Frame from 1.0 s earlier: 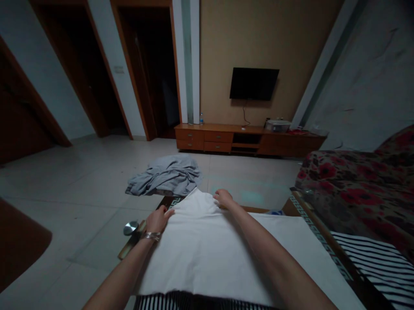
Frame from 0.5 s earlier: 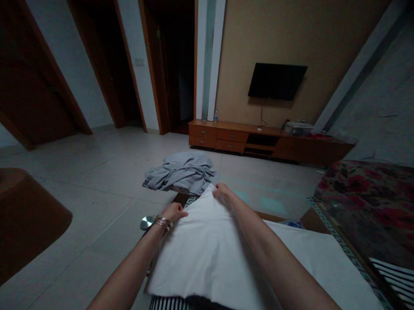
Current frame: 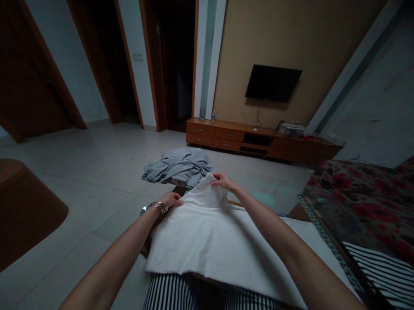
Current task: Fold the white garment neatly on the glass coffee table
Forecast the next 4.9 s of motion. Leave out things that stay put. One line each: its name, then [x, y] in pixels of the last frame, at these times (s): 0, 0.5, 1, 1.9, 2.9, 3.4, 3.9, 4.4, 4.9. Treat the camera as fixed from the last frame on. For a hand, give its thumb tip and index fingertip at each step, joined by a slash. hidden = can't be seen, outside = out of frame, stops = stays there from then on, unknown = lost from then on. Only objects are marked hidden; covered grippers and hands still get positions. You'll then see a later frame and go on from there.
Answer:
white T-shirt: [230, 244] [240, 238] [241, 248] [237, 241] [240, 244] [242, 244] [244, 242] [244, 242] [238, 244]
left hand: [182, 204]/[180, 202] [180, 202]/[180, 201] [182, 201]/[183, 200] [212, 210]/[213, 209] [217, 225]/[222, 221] [178, 201]/[180, 199] unknown
right hand: [214, 184]/[209, 182] [215, 247]/[209, 247] [242, 211]/[235, 206] [237, 208]/[235, 208] [231, 210]/[226, 206] [229, 216]/[223, 212] [194, 235]/[194, 235] [203, 236]/[201, 235] [230, 208]/[226, 206]

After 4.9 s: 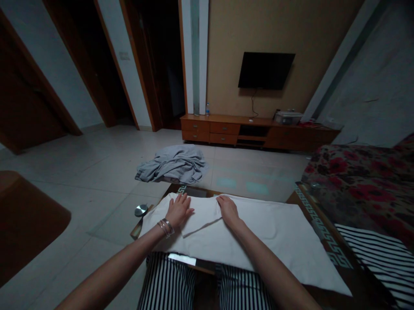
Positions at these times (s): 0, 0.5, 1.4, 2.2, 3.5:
white T-shirt: [230, 235] [228, 231] [235, 231] [240, 234] [228, 227]
left hand: [191, 207]/[191, 199] [185, 208]/[184, 198] [179, 203]/[180, 196] [150, 227]/[145, 227] [184, 204]/[183, 200]
right hand: [220, 202]/[217, 199] [220, 200]/[216, 196] [278, 215]/[278, 207] [264, 243]/[261, 232] [343, 264]/[352, 262]

